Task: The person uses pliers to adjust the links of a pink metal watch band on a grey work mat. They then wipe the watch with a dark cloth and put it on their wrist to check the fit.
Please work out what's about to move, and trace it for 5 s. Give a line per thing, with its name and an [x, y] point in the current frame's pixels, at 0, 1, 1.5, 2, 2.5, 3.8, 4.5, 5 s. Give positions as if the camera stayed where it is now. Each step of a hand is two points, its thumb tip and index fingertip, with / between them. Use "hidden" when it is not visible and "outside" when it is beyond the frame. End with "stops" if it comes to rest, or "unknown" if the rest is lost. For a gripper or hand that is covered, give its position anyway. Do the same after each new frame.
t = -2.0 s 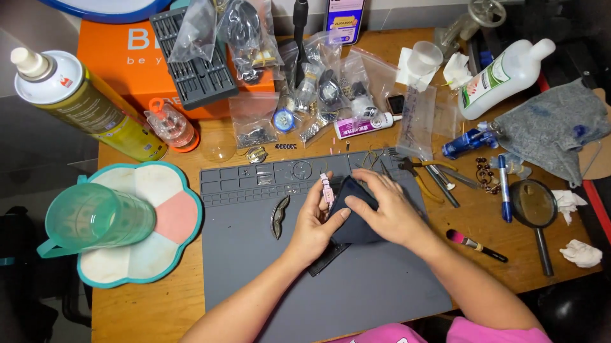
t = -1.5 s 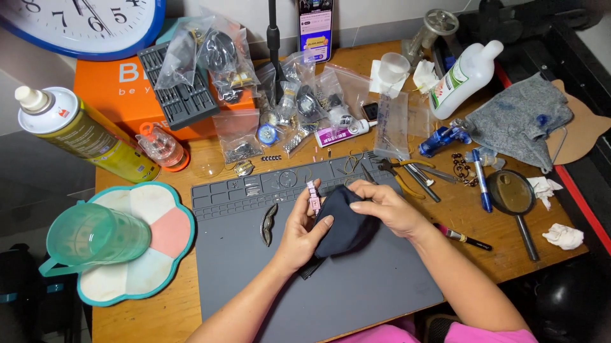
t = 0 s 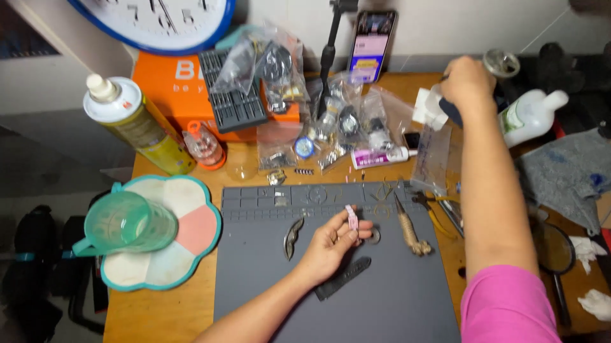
pink metal watch: [352, 220] [356, 241] hidden hidden hidden hidden [347, 210] [350, 227]
dark polishing cloth: [451, 111] [387, 241] [390, 245] [388, 245] [386, 243] [389, 243] [383, 236] [395, 249]
left hand: [356, 233]/[357, 209] [356, 229]/[366, 225] [358, 233]/[370, 227] [358, 234]/[371, 230] [358, 232]/[371, 229] [359, 232]/[372, 228] [350, 223]/[349, 195] [356, 242]/[350, 206]
right hand: [448, 86]/[444, 78] [376, 143]/[359, 135] [393, 52]/[385, 48] [387, 49]/[397, 43] [378, 48]/[386, 39] [369, 78]/[389, 48] [363, 156]/[367, 145] [391, 217]/[382, 213]

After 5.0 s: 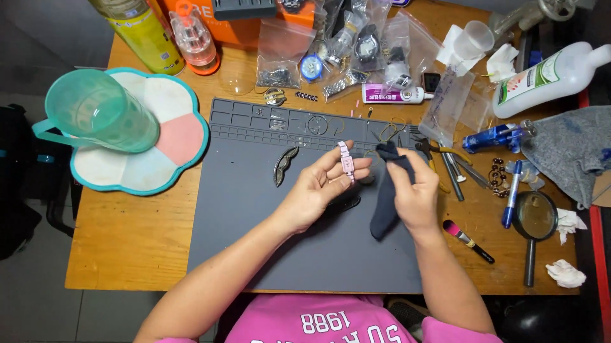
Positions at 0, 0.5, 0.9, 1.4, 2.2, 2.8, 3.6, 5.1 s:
pink metal watch: [347, 164] [352, 164] [358, 176] [359, 168] [357, 168] [359, 174] [363, 183] [363, 169]
dark polishing cloth: [390, 192] [370, 197] [383, 196] [380, 199] [375, 193] [379, 195] [412, 188] [378, 205]
left hand: [350, 179]/[351, 141] [348, 183]/[352, 153] [359, 192]/[366, 155] [350, 194]/[359, 155] [353, 201]/[360, 162] [353, 203]/[363, 163] [360, 202]/[376, 164] [355, 198]/[361, 159]
right hand: [392, 159]/[384, 154] [352, 169]/[355, 166] [359, 167]/[362, 178] [360, 179]/[366, 181] [352, 190]/[367, 181] [358, 176]/[365, 187] [408, 144]/[402, 148] [358, 185]/[366, 185]

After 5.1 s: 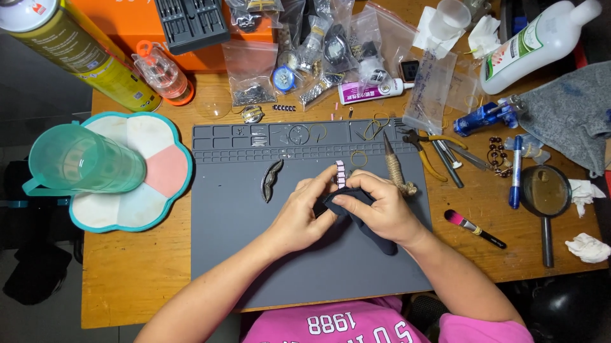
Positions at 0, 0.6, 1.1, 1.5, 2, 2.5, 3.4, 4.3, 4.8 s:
pink metal watch: [341, 177] [348, 181] [344, 187] [344, 192] [333, 183] [314, 170] [344, 178] [345, 194] [344, 190]
dark polishing cloth: [360, 212] [364, 220] [364, 224] [388, 185] [362, 221] [345, 228] [346, 203] [361, 200] [358, 194]
left hand: [337, 207]/[336, 168] [347, 223]/[351, 178] [339, 218]/[345, 178] [347, 218]/[343, 175] [338, 204]/[333, 162] [326, 195]/[309, 149] [347, 225]/[347, 175] [340, 210]/[336, 203] [336, 204]/[334, 203]
right hand: [337, 195]/[345, 193] [343, 183]/[348, 202] [333, 201]/[342, 204] [387, 148]/[389, 149] [351, 180]/[360, 166] [354, 174]/[348, 183] [339, 194]/[347, 195] [356, 203]/[353, 208] [344, 203]/[356, 203]

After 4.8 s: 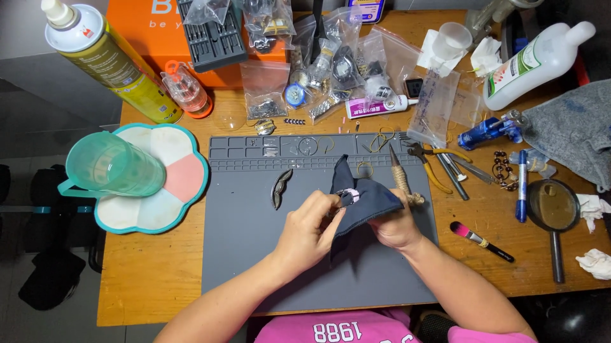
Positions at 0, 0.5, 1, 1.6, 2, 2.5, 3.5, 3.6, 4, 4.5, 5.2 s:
pink metal watch: [349, 196] [348, 195] [351, 194] [351, 192] [352, 196] [351, 193] [321, 179] [317, 176] [344, 193] [339, 199] [343, 203]
dark polishing cloth: [364, 202] [367, 204] [366, 208] [363, 205] [362, 205] [358, 210] [368, 196] [407, 176] [360, 212] [354, 217] [359, 229]
left hand: [342, 210]/[340, 208] [343, 216]/[348, 216] [351, 226]/[346, 224] [343, 225]/[345, 225] [344, 226]/[350, 222] [336, 216]/[346, 212] [322, 193]/[325, 190] [319, 189]/[321, 187] [344, 215]/[347, 211] [337, 215]/[336, 213] [347, 228]/[336, 238]
right hand: [350, 210]/[361, 211] [350, 200]/[355, 196] [370, 205]/[367, 200] [371, 206]/[377, 205] [365, 211]/[360, 202] [350, 212]/[352, 202] [387, 180]/[384, 183] [442, 152]/[432, 156] [346, 203]/[349, 203] [344, 219]/[339, 205] [348, 214]/[348, 210]

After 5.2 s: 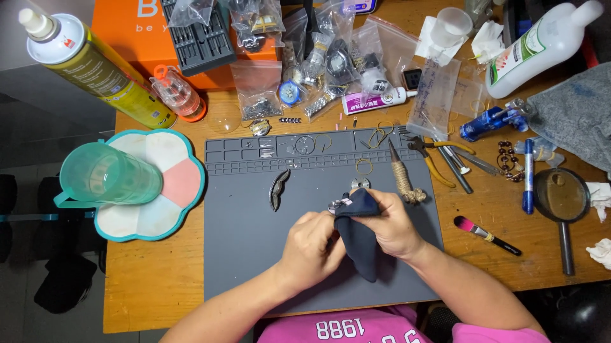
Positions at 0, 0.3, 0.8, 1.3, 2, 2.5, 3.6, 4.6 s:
pink metal watch: [341, 203] [342, 204] [351, 202] [350, 205] [343, 194] [339, 183] [349, 184] [350, 193]
dark polishing cloth: [358, 229] [355, 228] [357, 224] [367, 216] [355, 214] [360, 204] [398, 187] [358, 188]
left hand: [345, 229]/[334, 239] [343, 232]/[333, 242] [345, 230]/[343, 232] [344, 231]/[359, 194] [337, 212]/[348, 190] [320, 199]/[337, 176] [307, 201]/[345, 184] [324, 211]/[358, 195]
right hand: [346, 213]/[347, 209] [347, 221]/[341, 207] [347, 217]/[351, 215] [360, 212]/[378, 231] [354, 198]/[351, 212] [373, 180]/[359, 185] [440, 184]/[423, 145] [365, 190]/[359, 192]

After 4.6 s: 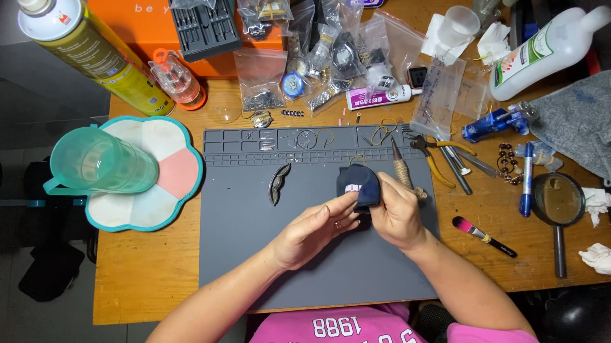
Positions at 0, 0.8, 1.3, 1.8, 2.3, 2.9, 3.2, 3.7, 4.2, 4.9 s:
pink metal watch: [352, 190] [351, 195] [323, 197] [324, 200] [338, 198] [323, 180] [360, 165] [382, 156] [369, 157] [349, 158]
dark polishing cloth: [360, 185] outside [559, 164] stops
left hand: [325, 207]/[359, 193] [326, 199]/[347, 176] [311, 188]/[320, 176] [319, 192]/[329, 179] [328, 194]/[335, 185] [307, 174]/[333, 166] [344, 143]/[371, 133] [365, 171]/[387, 119] [378, 141]/[383, 102] [367, 131]/[360, 96]
right hand: [368, 187]/[361, 189] outside [346, 209]/[339, 185] [335, 211]/[335, 200] [343, 203]/[341, 196] [353, 183]/[348, 173] [380, 172]/[380, 164] [392, 166]/[387, 166] [377, 174]/[369, 181] [365, 186]/[370, 169]

